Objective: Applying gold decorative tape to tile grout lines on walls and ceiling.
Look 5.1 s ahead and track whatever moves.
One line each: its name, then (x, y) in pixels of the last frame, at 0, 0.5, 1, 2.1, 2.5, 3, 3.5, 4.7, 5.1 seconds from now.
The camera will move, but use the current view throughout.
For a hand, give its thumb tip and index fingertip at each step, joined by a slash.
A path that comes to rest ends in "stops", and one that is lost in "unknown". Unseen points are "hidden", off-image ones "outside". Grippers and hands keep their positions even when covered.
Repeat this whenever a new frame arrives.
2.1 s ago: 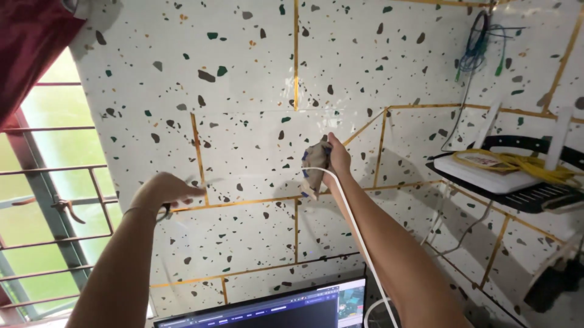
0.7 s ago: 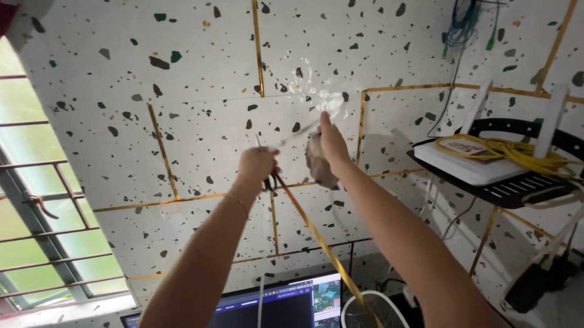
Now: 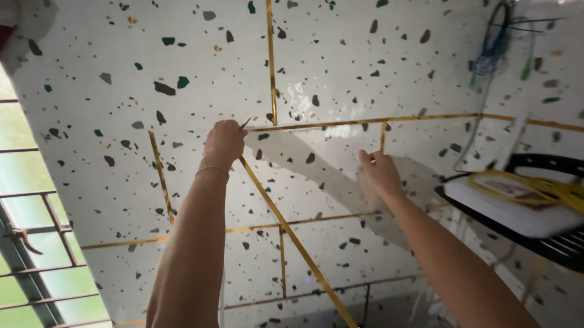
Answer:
grey cloth with blue trim: (370, 187) (365, 175) (370, 168) (397, 133) (291, 141) (290, 138) (287, 142) (161, 246) (172, 239)
small black-handled scissors: (243, 128) (240, 118) (242, 117) (244, 117) (222, 134) (191, 156) (149, 196) outside (51, 275)
gold tape strip: (251, 171) (243, 160) (248, 159) (247, 158) (240, 165) (229, 175) (191, 201) (187, 193) (204, 185)
white tape backing strip: (223, 292) (216, 287) hidden hidden hidden (221, 244) (147, 254) hidden (119, 236)
left hand: (246, 131)/(238, 135) (243, 127)/(233, 129) (244, 126)/(235, 127) (245, 127)/(235, 127) (247, 131)/(236, 132) (218, 151)/(209, 152) (180, 187)/(178, 193) outside (128, 231)/(119, 235)
right hand: (361, 152)/(367, 161) (353, 144)/(364, 152) (373, 146)/(379, 141) (401, 118)/(405, 118) (280, 122)/(280, 119) (276, 124)/(277, 119) (272, 126)/(274, 122) (156, 188)/(144, 202) (177, 178)/(159, 197)

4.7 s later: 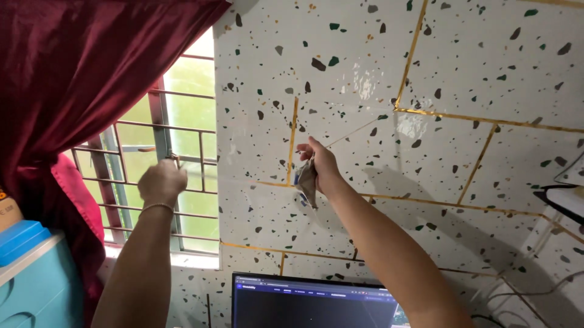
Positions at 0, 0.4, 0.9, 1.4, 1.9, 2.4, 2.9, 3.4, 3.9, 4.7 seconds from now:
grey cloth with blue trim: (306, 183) (306, 181) (323, 179) (332, 181) (368, 191) (376, 159) (378, 156) (378, 157) (369, 119) (424, 127)
small black-handled scissors: (175, 161) (233, 185) (318, 219) (262, 189) (249, 104) (249, 90) (248, 84) stops
gold tape strip: (327, 148) (338, 145) (351, 236) (290, 206) (255, 144) (256, 129) (257, 122) stops
white tape backing strip: hidden (284, 168) (327, 282) hidden hidden hidden hidden hidden hidden hidden
left hand: (185, 168)/(174, 172) (295, 164)/(279, 168) (339, 195)/(330, 206) (269, 175)/(271, 168) (264, 115)/(251, 114) (262, 96)/(250, 96) stops
right hand: (311, 138)/(298, 148) (319, 135)/(302, 147) (331, 132)/(316, 148) (338, 133)/(319, 151) (355, 146)/(348, 161) (362, 125)/(372, 135) (362, 127)/(373, 135) (369, 132)/(375, 134) (361, 106)/(362, 102) (429, 110)/(431, 109)

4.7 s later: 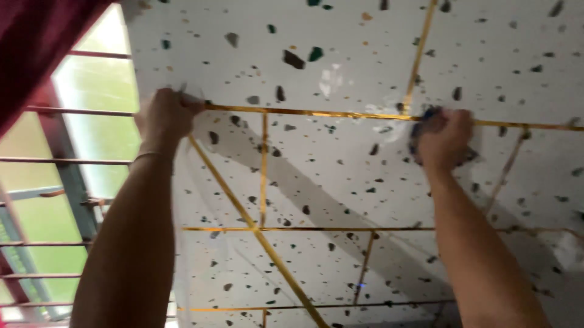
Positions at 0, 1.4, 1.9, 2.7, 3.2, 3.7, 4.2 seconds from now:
grey cloth with blue trim: (433, 139) (322, 128) (251, 113) (232, 253) outside outside outside
small black-handled scissors: (182, 90) hidden (181, 95) (88, 242) outside outside hidden
gold tape strip: (199, 150) (209, 166) (203, 161) (145, 177) (63, 321) outside outside
left hand: (202, 106)/(188, 109) (203, 102)/(188, 105) (190, 109)/(182, 111) (128, 217)/(113, 222) outside outside unknown
right hand: (438, 117)/(442, 115) (290, 116)/(289, 108) (213, 112)/(202, 104) (216, 210)/(221, 212) outside outside outside

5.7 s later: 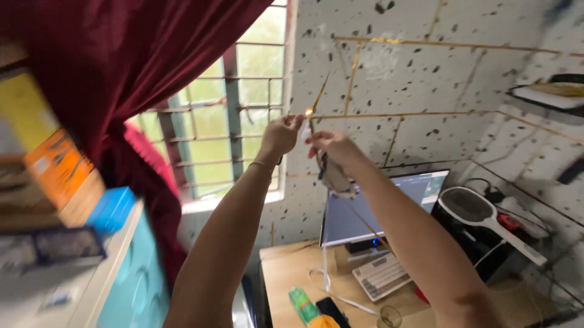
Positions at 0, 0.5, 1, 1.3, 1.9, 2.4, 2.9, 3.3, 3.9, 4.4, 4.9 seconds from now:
grey cloth with blue trim: (335, 175) (324, 182) (334, 156) (345, 128) (353, 110) (351, 101) (350, 94) (341, 81) (280, 113) (278, 108) (329, 95)
small black-handled scissors: hidden (282, 140) (285, 104) (280, 99) (273, 91) (267, 85) (268, 74) (259, 71) (261, 82) (268, 85) (320, 59)
gold tape strip: (310, 114) (291, 151) (298, 102) (301, 81) (309, 65) (310, 52) (305, 41) (296, 38) (280, 43) (283, 47) (281, 36)
white tape backing strip: (326, 269) (308, 196) (294, 164) (283, 152) (327, 125) (326, 143) (325, 128) (317, 131) (300, 156) (307, 158) (313, 125)
left hand: (302, 114)/(299, 118) (304, 125)/(303, 130) (290, 106)/(294, 109) (282, 89)/(281, 83) (281, 80)/(282, 86) (274, 72)/(283, 71) (273, 58)/(281, 50) (271, 50)/(278, 47) (269, 63)/(275, 57) (274, 69)/(282, 61) (276, 46)/(274, 48)
right hand: (312, 140)/(306, 143) (295, 164)/(295, 168) (313, 125)/(316, 135) (333, 99)/(335, 103) (348, 89)/(347, 85) (340, 76)/(346, 77) (343, 67)/(348, 68) (338, 47)/(341, 50) (266, 84)/(265, 88) (263, 84)/(265, 80) (312, 60)/(309, 58)

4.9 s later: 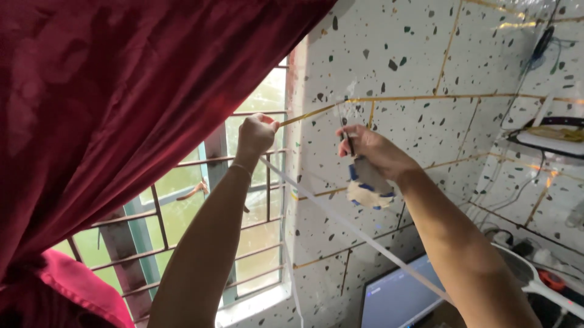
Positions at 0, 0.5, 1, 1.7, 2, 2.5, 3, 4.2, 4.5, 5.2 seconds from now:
grey cloth with blue trim: (369, 185) (307, 170) (296, 164) (303, 166) (308, 172) (368, 160) (400, 167) (360, 141) (356, 119) (355, 118)
small black-handled scissors: (349, 139) (300, 140) (292, 134) (293, 131) (294, 144) (374, 119) (406, 139) (371, 118) (370, 97) (370, 94)
gold tape strip: (299, 118) (296, 103) (290, 102) (288, 103) (368, 120) (368, 120) (368, 120) (334, 106) (320, 102) (316, 103)
white tape backing strip: (338, 217) (313, 197) (315, 201) (315, 200) (316, 202) (345, 220) (329, 223) (340, 201) (322, 181) (320, 180)
left hand: (277, 122)/(273, 122) (269, 104)/(265, 107) (270, 103)/(266, 107) (269, 102)/(264, 105) (281, 111)/(260, 109) (307, 130)/(306, 128) (360, 170)/(336, 150) (320, 111)/(310, 126) (305, 100)/(299, 114) (302, 99)/(298, 114)
right hand: (340, 143)/(331, 138) (298, 139)/(292, 136) (289, 133)/(284, 127) (290, 135)/(285, 129) (294, 144)/(287, 138) (381, 116)/(366, 120) (404, 134)/(392, 137) (360, 117)/(368, 115) (358, 93)/(374, 91) (360, 89)/(372, 88)

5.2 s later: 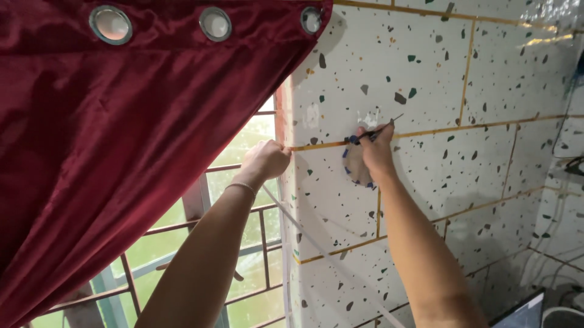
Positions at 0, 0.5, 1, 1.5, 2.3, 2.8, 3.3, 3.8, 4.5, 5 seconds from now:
grey cloth with blue trim: (358, 162) (365, 170) (320, 210) (326, 246) (364, 186) (351, 141) (331, 143) (316, 143) (310, 138) (344, 148)
small black-handled scissors: (372, 133) (372, 134) (320, 173) (321, 203) (313, 189) (300, 185) (301, 187) (299, 185) (308, 194) (303, 191)
white tape backing strip: (315, 244) (314, 251) (303, 301) (302, 305) (318, 291) (299, 269) (294, 271) (291, 270) (301, 279) (296, 277)
left hand: (286, 147)/(284, 164) (284, 161)/(267, 170) (288, 165)/(321, 180) (333, 185)/(329, 225) (311, 174)/(321, 189) (298, 166)/(313, 187) (298, 171)/(312, 191) (294, 169)/(311, 190) (298, 179)/(308, 182) (294, 175)/(314, 189)
right hand: (360, 129)/(374, 127) (360, 133)/(375, 132) (309, 170)/(308, 173) (324, 214)/(323, 189) (377, 182)/(374, 172) (337, 146)/(338, 147) (319, 152)/(320, 150) (298, 156)/(294, 147) (281, 151)/(282, 150) (331, 167)/(325, 149)

